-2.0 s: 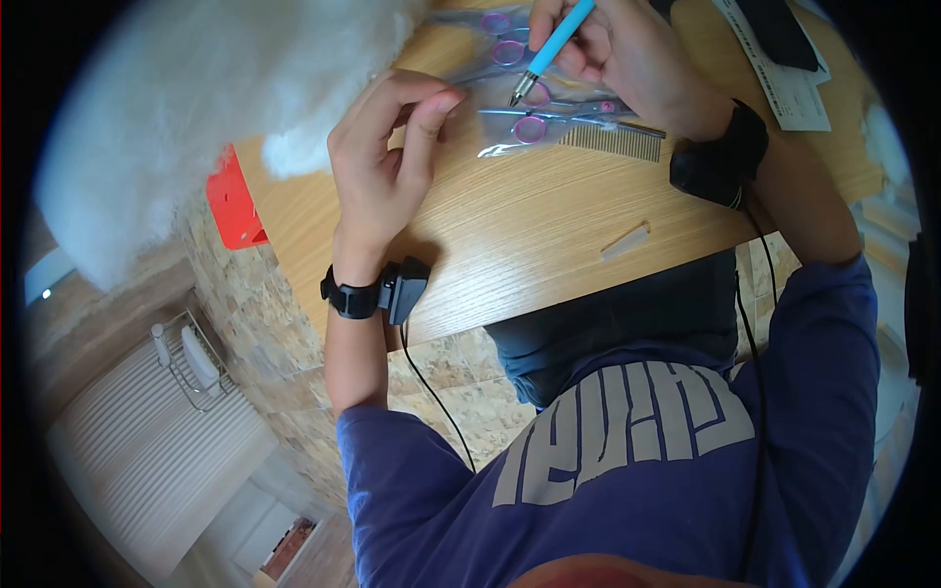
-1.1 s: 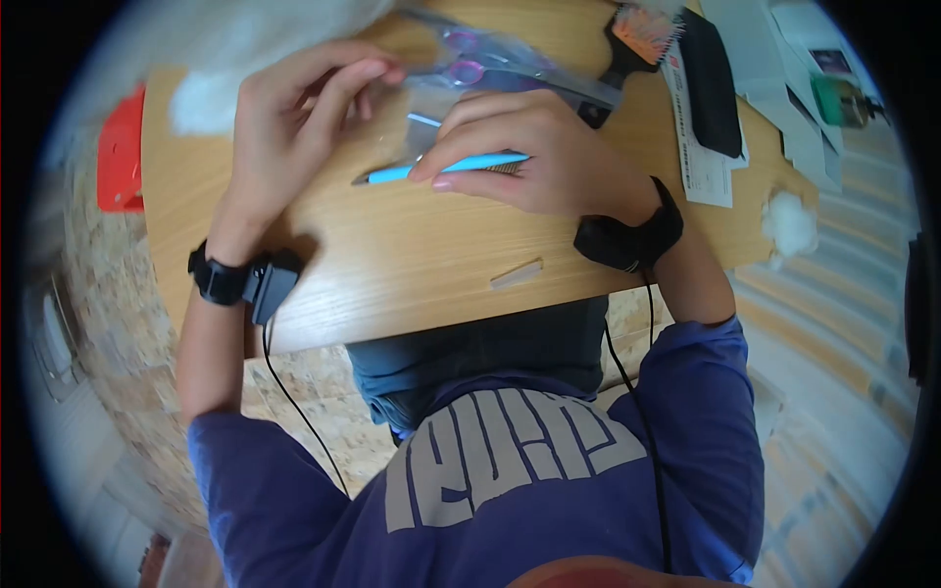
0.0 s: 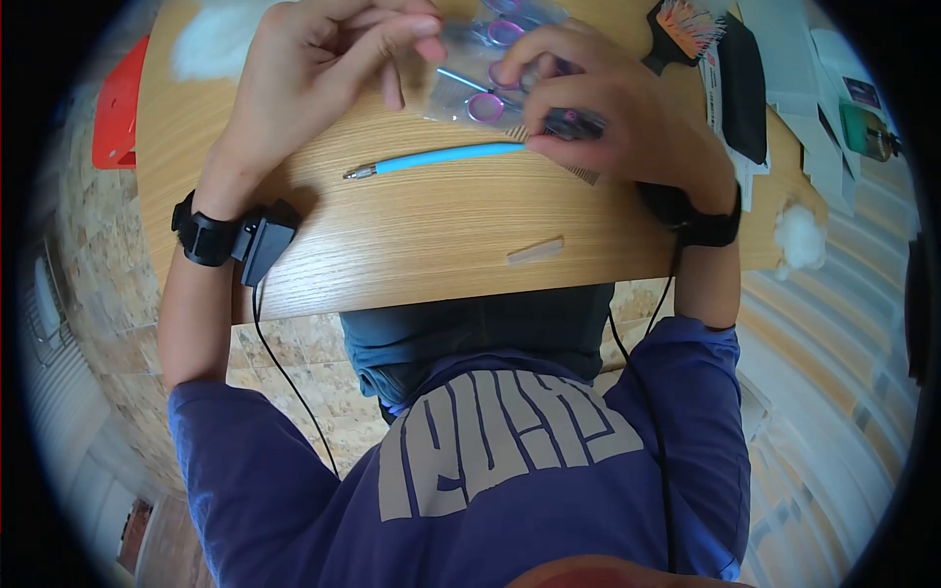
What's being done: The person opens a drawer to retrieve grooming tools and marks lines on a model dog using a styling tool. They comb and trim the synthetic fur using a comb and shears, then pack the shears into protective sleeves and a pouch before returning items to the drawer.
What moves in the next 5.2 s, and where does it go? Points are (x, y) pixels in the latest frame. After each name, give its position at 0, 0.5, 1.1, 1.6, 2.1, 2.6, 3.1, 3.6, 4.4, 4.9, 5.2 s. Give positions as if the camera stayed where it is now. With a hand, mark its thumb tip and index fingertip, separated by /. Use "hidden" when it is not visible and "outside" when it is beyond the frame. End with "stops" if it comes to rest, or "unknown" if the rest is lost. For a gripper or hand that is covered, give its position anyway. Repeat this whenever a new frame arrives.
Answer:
metal grooming comb: (526, 121) (510, 115) (514, 99) outside outside outside outside outside outside hidden hidden
left hand: (415, 20)/(432, 12) (430, 83)/(399, 96) (390, 4)/(389, 9) outside/(156, 11) outside/(256, 24) outside/(251, 23) (296, 10)/(252, 30) (295, 0)/(251, 13) (291, 22)/(248, 45) (290, 25)/(258, 28) (292, 20)/outside
right hand: (540, 138)/(542, 118) (541, 155)/(558, 112) (571, 105)/(575, 96) outside outside outside outside outside outside unknown

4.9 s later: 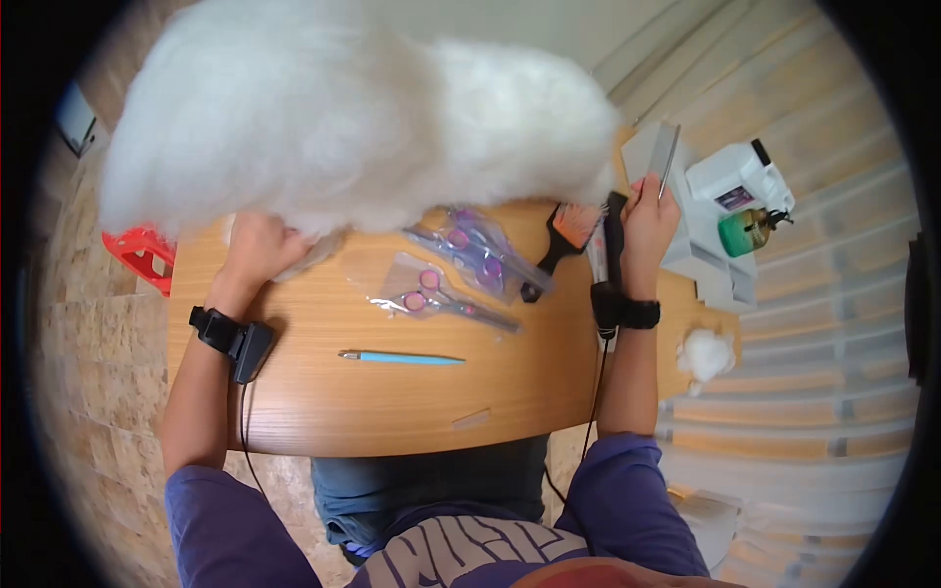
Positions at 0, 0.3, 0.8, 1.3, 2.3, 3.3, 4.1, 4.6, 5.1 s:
metal grooming comb: (665, 165) (508, 119) (640, 64) (556, 69) (692, 154) (686, 159) (681, 171) (405, 63) (524, 12)
left hand: (311, 228)/(286, 218) (316, 228)/(308, 192) (311, 226)/(283, 229) (308, 221)/(275, 228) (291, 221)/(285, 188) (289, 223)/(263, 223) (289, 217)/(269, 211) (287, 232)/(274, 205) (294, 219)/(285, 183)
right hand: (652, 173)/(633, 188) (534, 145)/(548, 180) (643, 110)/(635, 139) (563, 122)/(570, 140) (691, 166)/(686, 183) (679, 165)/(686, 187) (678, 181)/(678, 201) (422, 76)/(462, 108) (541, 32)/(572, 81)

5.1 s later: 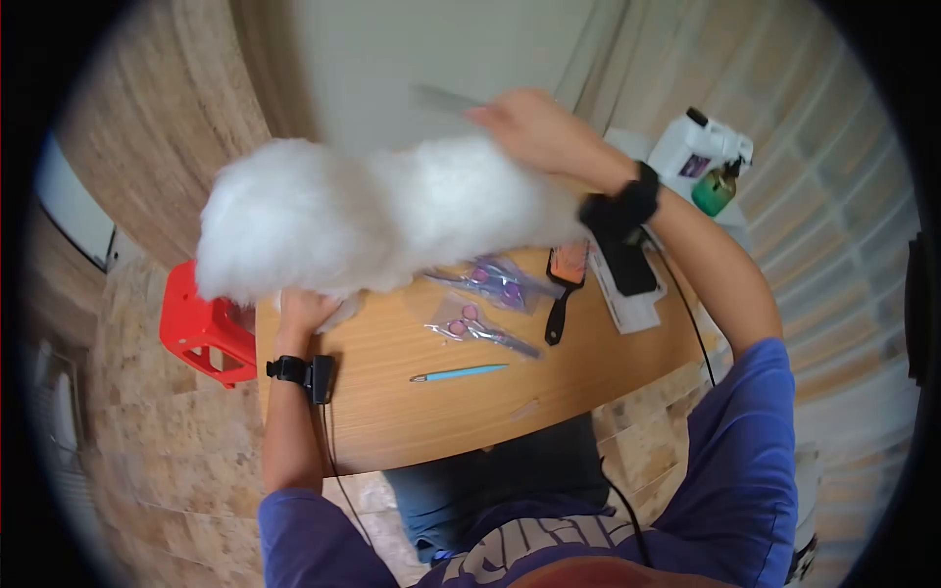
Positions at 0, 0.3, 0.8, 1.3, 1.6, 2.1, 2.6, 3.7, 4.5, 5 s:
metal grooming comb: (459, 104) (497, 126) (372, 163) (572, 161) (465, 106) (535, 125) (497, 134) (485, 102) (479, 177) (554, 127)
left hand: (348, 286)/(335, 261) (346, 287)/(332, 264) (345, 287)/(329, 264) (338, 284)/(324, 260) (338, 292)/(326, 269) (336, 287)/(322, 262) (342, 280)/(322, 257) (338, 287)/(324, 263) (290, 355)/(292, 336) (279, 355)/(292, 337)
right hand: (472, 116)/(507, 137) (509, 138)/(536, 138) (397, 172)/(420, 172) (583, 167)/(592, 167) (485, 122)/(491, 116) (539, 128)/(552, 126) (463, 132)/(473, 137) (527, 122)/(526, 125) (513, 157)/(511, 135) (537, 121)/(549, 133)

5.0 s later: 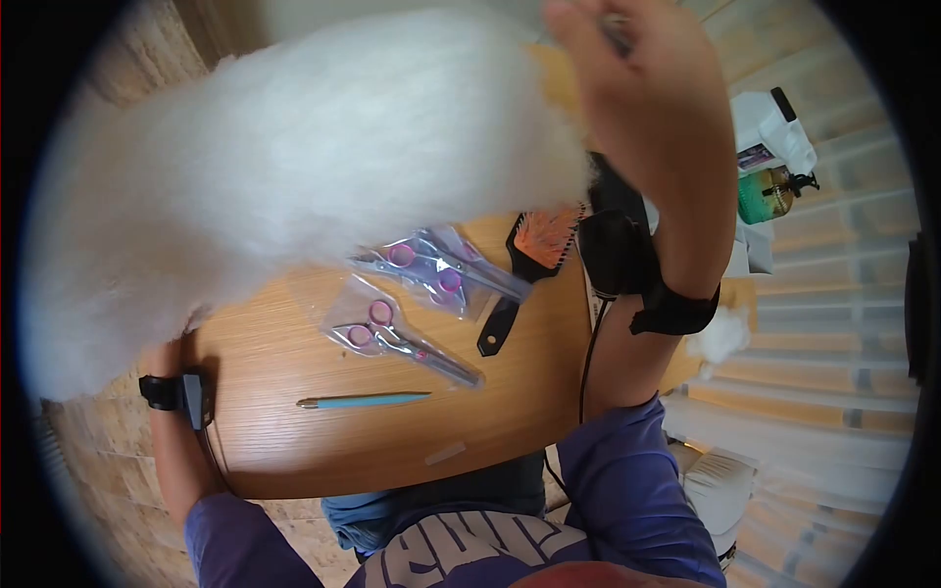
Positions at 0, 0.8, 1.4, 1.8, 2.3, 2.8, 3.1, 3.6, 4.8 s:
metal grooming comb: (606, 29) (442, 28) (149, 83) (201, 318) (355, 46) (291, 191) (291, 196) hidden (311, 52)
left hand: (176, 327)/(187, 305) (178, 311)/(185, 281) (168, 304)/(172, 272) (162, 331)/(163, 301) (162, 307)/(165, 277) (177, 319)/(191, 296) (179, 325)/(189, 299) unknown
right hand: (566, 1)/(588, 39) (467, 30)/(506, 49) (189, 128)/(197, 146) (264, 259)/(272, 253) (540, 39)/(491, 27) (321, 147)/(367, 142) (333, 181)/(373, 166) outside/(443, 66) (388, 26)/(399, 71)

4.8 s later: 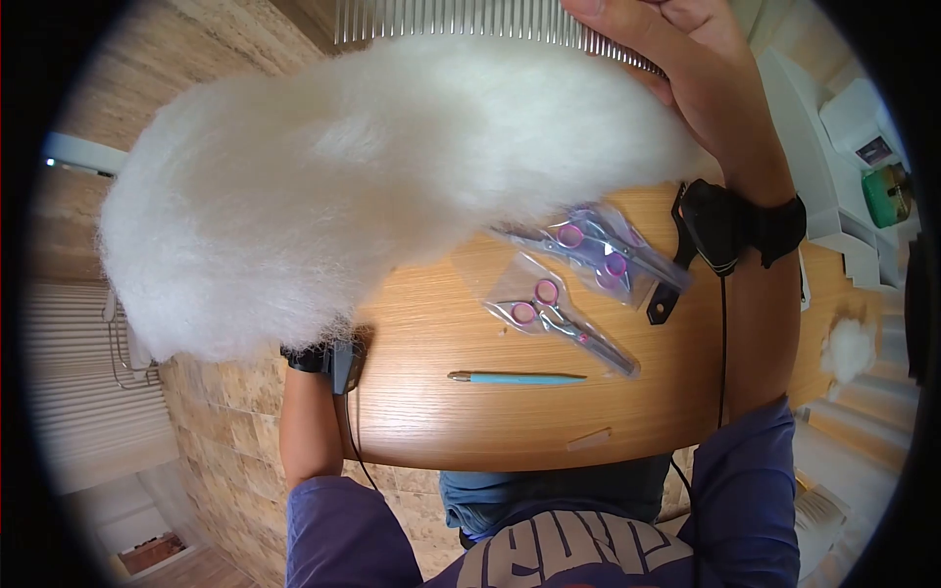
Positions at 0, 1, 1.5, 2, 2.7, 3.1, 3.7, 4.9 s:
metal grooming comb: (493, 21) (507, 36) (494, 38) (528, 34) (658, 212) (669, 234) (682, 237) (633, 281)
left hand: (331, 289)/(347, 262) (337, 290)/(353, 261) (338, 287)/(352, 262) (336, 247)/(336, 226) (323, 236)/(277, 220) (300, 275)/(228, 272) (363, 221)/(350, 234) (304, 211)/(285, 191)
right hand: (566, 0)/(582, 43) (548, 27)/(552, 58) (542, 30)/(556, 60) (571, 45)/(596, 81) (676, 235)/(677, 240) (686, 249)/(681, 248) (700, 241)/(692, 249) (655, 285)/(665, 286)

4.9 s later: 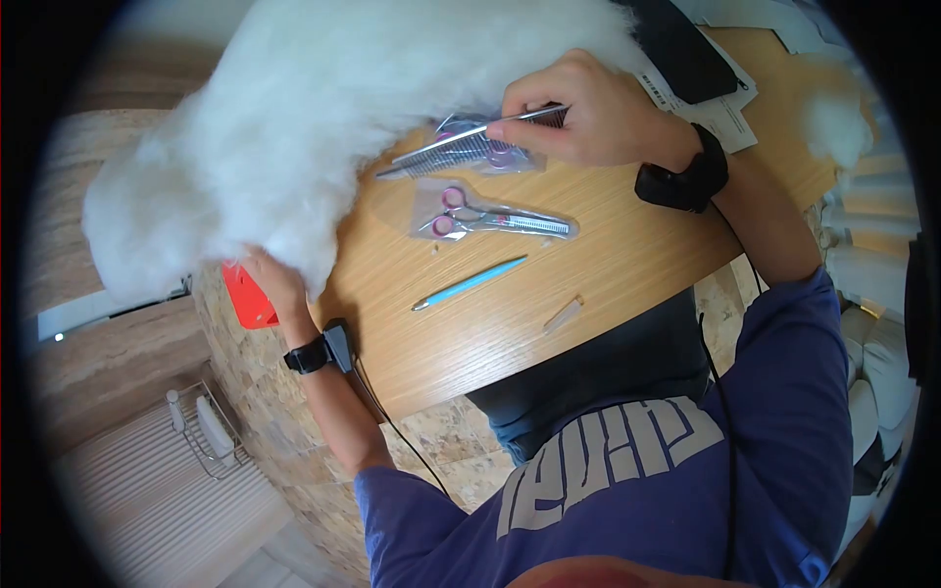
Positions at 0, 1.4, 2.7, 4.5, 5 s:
metal grooming comb: (473, 143) (464, 125) (509, 235) stops
pink-ringed thinning shears in clear sleeve: (488, 219) (484, 222) (345, 239) hidden hidden
left hand: (259, 241)/(242, 235) (456, 249)/(450, 205) (329, 238)/(348, 210) unknown
right hand: (499, 134)/(524, 131) (504, 126)/(520, 131) (524, 177)/(521, 160) unknown

